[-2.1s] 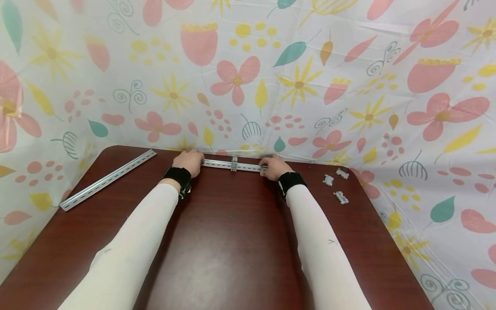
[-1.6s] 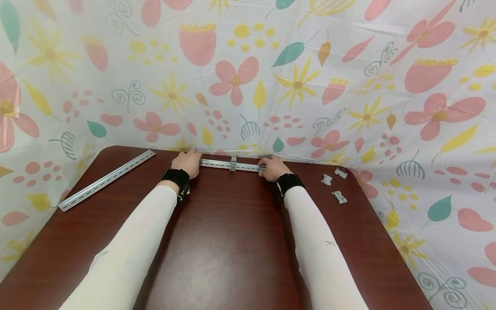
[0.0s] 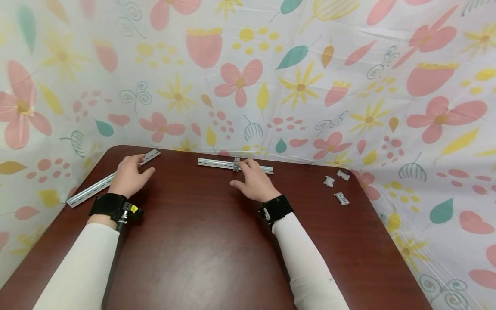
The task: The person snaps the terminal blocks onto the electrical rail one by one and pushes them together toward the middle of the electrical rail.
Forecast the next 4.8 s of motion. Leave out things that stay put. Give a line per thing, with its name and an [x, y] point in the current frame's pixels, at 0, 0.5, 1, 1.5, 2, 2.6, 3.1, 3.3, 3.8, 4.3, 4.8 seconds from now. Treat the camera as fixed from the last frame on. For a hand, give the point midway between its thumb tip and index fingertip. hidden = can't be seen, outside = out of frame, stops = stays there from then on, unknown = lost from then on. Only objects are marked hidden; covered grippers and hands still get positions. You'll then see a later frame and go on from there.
long slotted metal rail: [112, 179] [112, 179] [116, 175] [117, 174] [117, 177] [133, 182] [142, 185] [147, 186] [157, 187] [181, 188] [203, 193]
left hand: [156, 162] [130, 168] [113, 179] [107, 183] [107, 185] [119, 188] [128, 189] [129, 190] [141, 190] [165, 190] [187, 193]
right hand: [241, 173] [206, 175] [179, 179] [172, 183] [172, 184] [175, 184] [184, 181] [187, 182] [197, 187] [217, 189] [237, 194]

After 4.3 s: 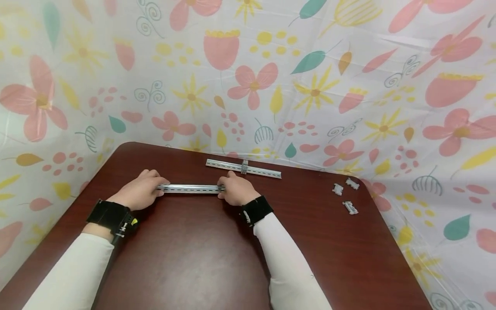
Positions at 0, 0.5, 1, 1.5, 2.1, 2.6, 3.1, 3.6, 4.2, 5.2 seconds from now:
long slotted metal rail: [190, 189] [212, 194] [229, 198] [237, 203] [241, 210] [238, 211] stops
left hand: [173, 189] [195, 193] [211, 197] [219, 202] [223, 209] [213, 211] stops
right hand: [225, 191] [245, 197] [261, 203] [269, 210] [276, 217] [278, 219] [279, 223] [278, 221] [306, 192] [351, 203]

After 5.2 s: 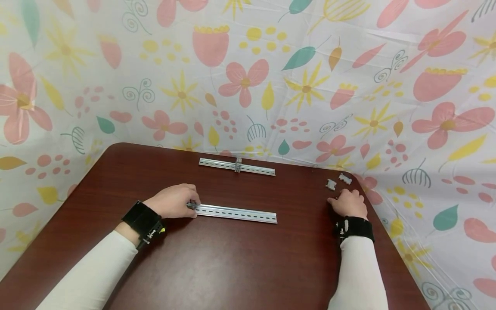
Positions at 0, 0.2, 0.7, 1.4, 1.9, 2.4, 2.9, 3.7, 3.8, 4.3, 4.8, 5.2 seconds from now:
gray terminal block: hidden hidden [340, 199] [338, 200] [337, 200] [326, 190] [312, 179] [277, 177] [273, 177] [258, 180] [239, 191] [231, 198]
left hand: [204, 213] [205, 213] [204, 212] [204, 213] [203, 212] [204, 211] [204, 212] [205, 212] [206, 212] [213, 202] [226, 199] [230, 201]
right hand: [344, 198] [347, 200] [351, 201] [349, 207] [349, 205] [335, 197] [321, 181] [285, 178] [281, 179] [266, 182] [247, 192] [237, 199]

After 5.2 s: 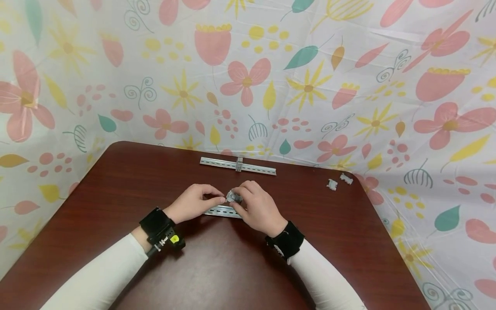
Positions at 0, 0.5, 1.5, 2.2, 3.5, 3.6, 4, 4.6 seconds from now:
gray terminal block: [233, 197] [229, 199] [224, 188] [227, 194] [230, 200] [230, 200] [233, 197] [235, 198]
left hand: [232, 200] [232, 203] [226, 192] [231, 196] [236, 203] [235, 203] [231, 201] [220, 215]

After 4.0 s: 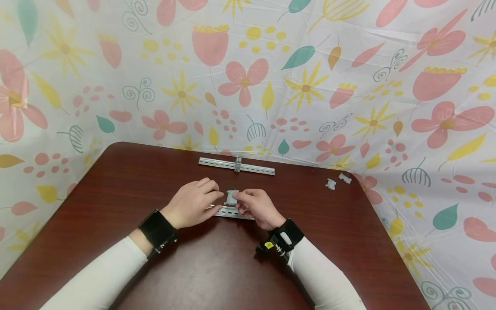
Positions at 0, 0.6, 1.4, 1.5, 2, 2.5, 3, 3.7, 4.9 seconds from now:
gray terminal block: [232, 197] [233, 198] [228, 208] [228, 207] [228, 210] [227, 212] [227, 213] [227, 212] hidden
left hand: [229, 201] [218, 215] [223, 214] [223, 214] [223, 214] [223, 214] [223, 214] [218, 214] [216, 214]
right hand: [242, 199] [244, 200] [240, 199] [240, 200] [239, 202] [236, 204] [236, 208] stops

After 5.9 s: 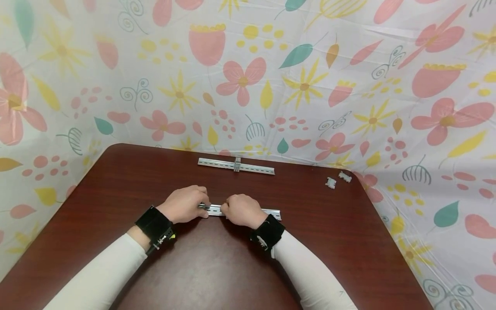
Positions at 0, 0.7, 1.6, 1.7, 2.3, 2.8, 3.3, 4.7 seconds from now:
right hand: [235, 212] [236, 205] [272, 182] [275, 182] [296, 178] [315, 178] [330, 176] [340, 186]

